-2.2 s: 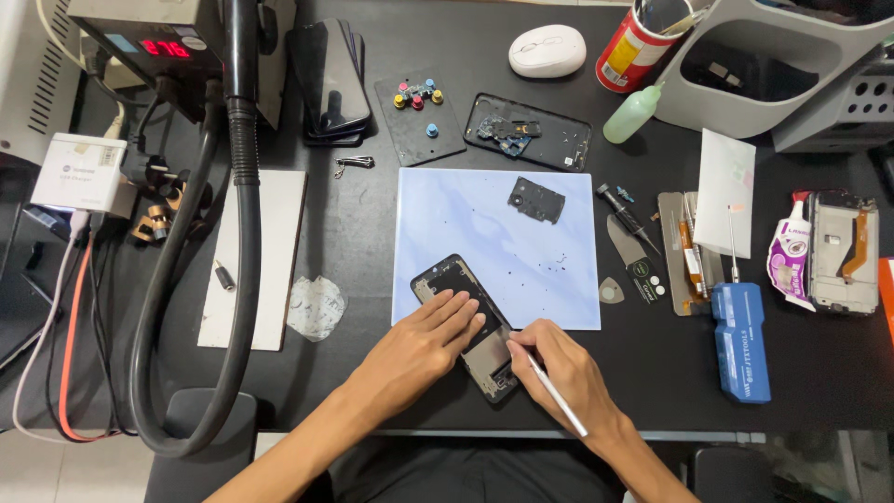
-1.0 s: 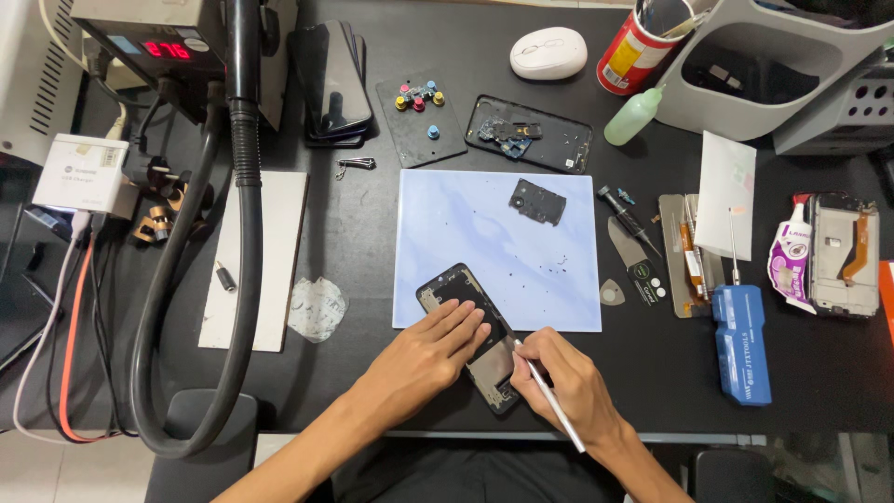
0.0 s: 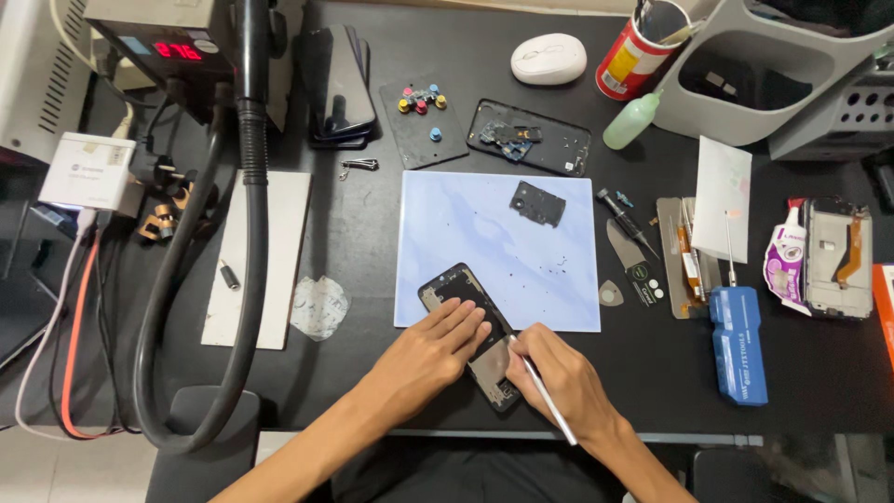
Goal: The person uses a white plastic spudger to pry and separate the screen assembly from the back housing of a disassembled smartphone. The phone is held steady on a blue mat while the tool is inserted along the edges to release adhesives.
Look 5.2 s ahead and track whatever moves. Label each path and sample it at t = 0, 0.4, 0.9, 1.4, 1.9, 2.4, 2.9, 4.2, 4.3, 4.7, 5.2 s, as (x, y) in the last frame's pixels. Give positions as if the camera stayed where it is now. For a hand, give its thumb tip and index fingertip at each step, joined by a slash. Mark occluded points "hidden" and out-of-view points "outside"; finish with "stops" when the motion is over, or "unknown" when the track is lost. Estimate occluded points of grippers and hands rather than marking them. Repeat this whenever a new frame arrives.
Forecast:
white-handled pry tool: (541, 388) (538, 383) (535, 373) (530, 359) (557, 335) (539, 328) (572, 318) (544, 386) (544, 386) (533, 372) (529, 367)
left hand: (455, 355)/(482, 318) (456, 357)/(481, 319) (455, 357)/(481, 320) (455, 360)/(480, 320) (465, 354)/(496, 320) (471, 369)/(501, 333) (464, 359)/(499, 331) (456, 357)/(490, 321) stops
right hand: (513, 358)/(522, 348) (512, 354)/(521, 346) (510, 347)/(518, 339) (507, 340)/(511, 331) (509, 330)/(518, 294) (513, 307)/(517, 303) (546, 292)/(551, 300) (519, 361)/(527, 351) (518, 360)/(526, 350) (511, 349)/(517, 341) (508, 343)/(516, 335)

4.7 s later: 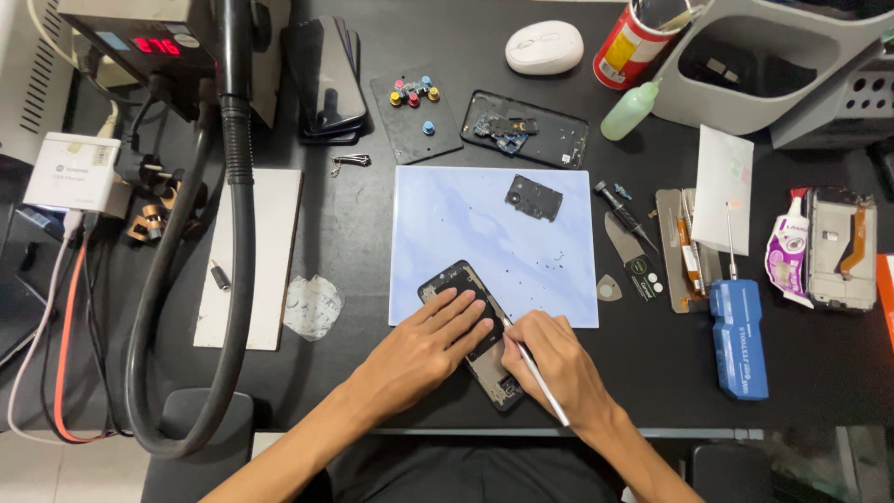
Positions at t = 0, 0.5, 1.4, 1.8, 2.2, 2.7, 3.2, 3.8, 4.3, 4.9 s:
white-handled pry tool: (532, 369) (528, 363) (542, 379) (542, 377) (546, 357) (543, 370) (538, 380) (539, 371) (536, 368) (533, 360)
right hand: (510, 345)/(515, 337) (506, 339)/(515, 331) (515, 352)/(524, 344) (514, 351)/(523, 343) (521, 336)/(526, 322) (514, 347)/(522, 333) (512, 353)/(517, 341) (512, 350)/(519, 335) (510, 343)/(515, 330) (509, 338)/(516, 327)

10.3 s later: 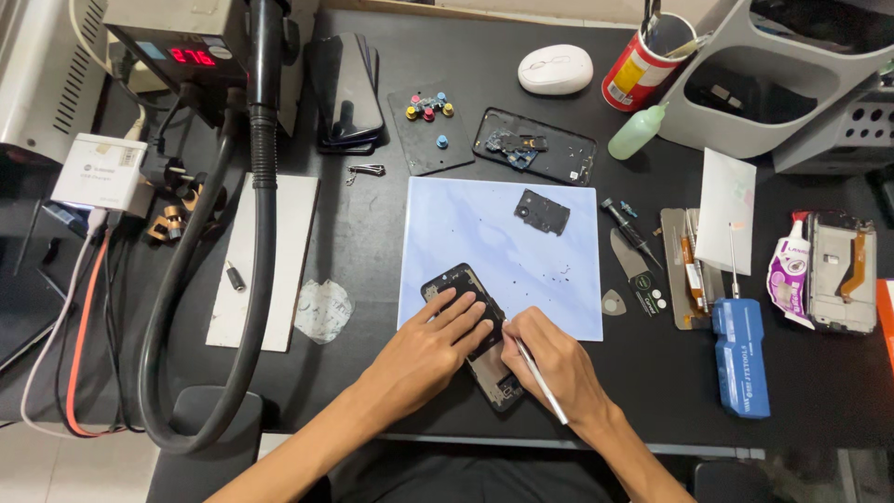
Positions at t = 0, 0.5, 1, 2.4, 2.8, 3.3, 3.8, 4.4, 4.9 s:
white-handled pry tool: (531, 366) (530, 362) (536, 370) (525, 361) (533, 359) (529, 367) (521, 355) (515, 346) (529, 359)
right hand: (508, 341)/(515, 333) (509, 340)/(514, 332) (508, 343)/(514, 334) (504, 340)/(504, 325) (505, 334)/(509, 325) (504, 342)/(510, 332) (498, 333)/(505, 326) (490, 326)/(498, 317) (502, 336)/(511, 328)

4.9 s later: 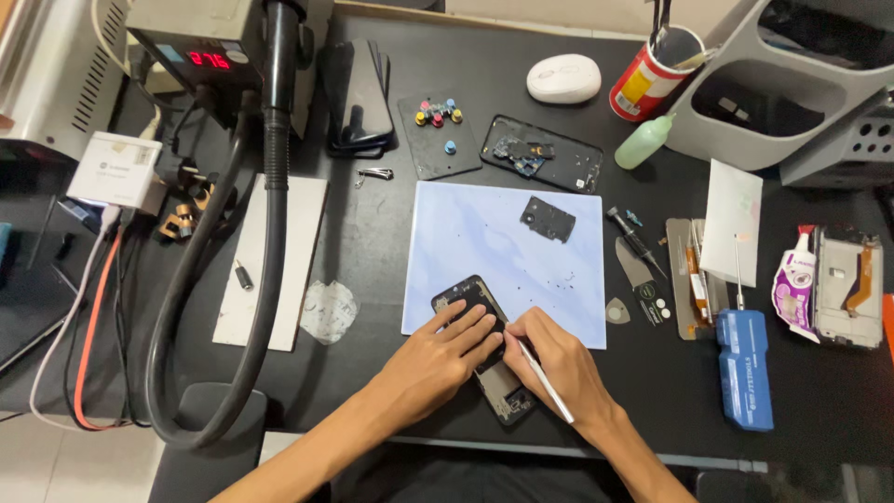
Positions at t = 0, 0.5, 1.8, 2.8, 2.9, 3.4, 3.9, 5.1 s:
white-handled pry tool: (534, 366) (539, 360) (539, 369) (537, 382) (537, 384) (538, 390) (538, 389) (532, 373)
left hand: (463, 361)/(491, 330) (460, 363)/(494, 332) (472, 371)/(498, 337) (472, 380)/(498, 344) (471, 380)/(498, 344) (467, 367)/(492, 335) stops
right hand: (507, 343)/(516, 335) (517, 342)/(522, 328) (510, 342)/(520, 337) (508, 353)/(517, 342) (509, 355)/(519, 346) (511, 361)/(519, 351) (513, 359)/(522, 353) (507, 347)/(516, 342)

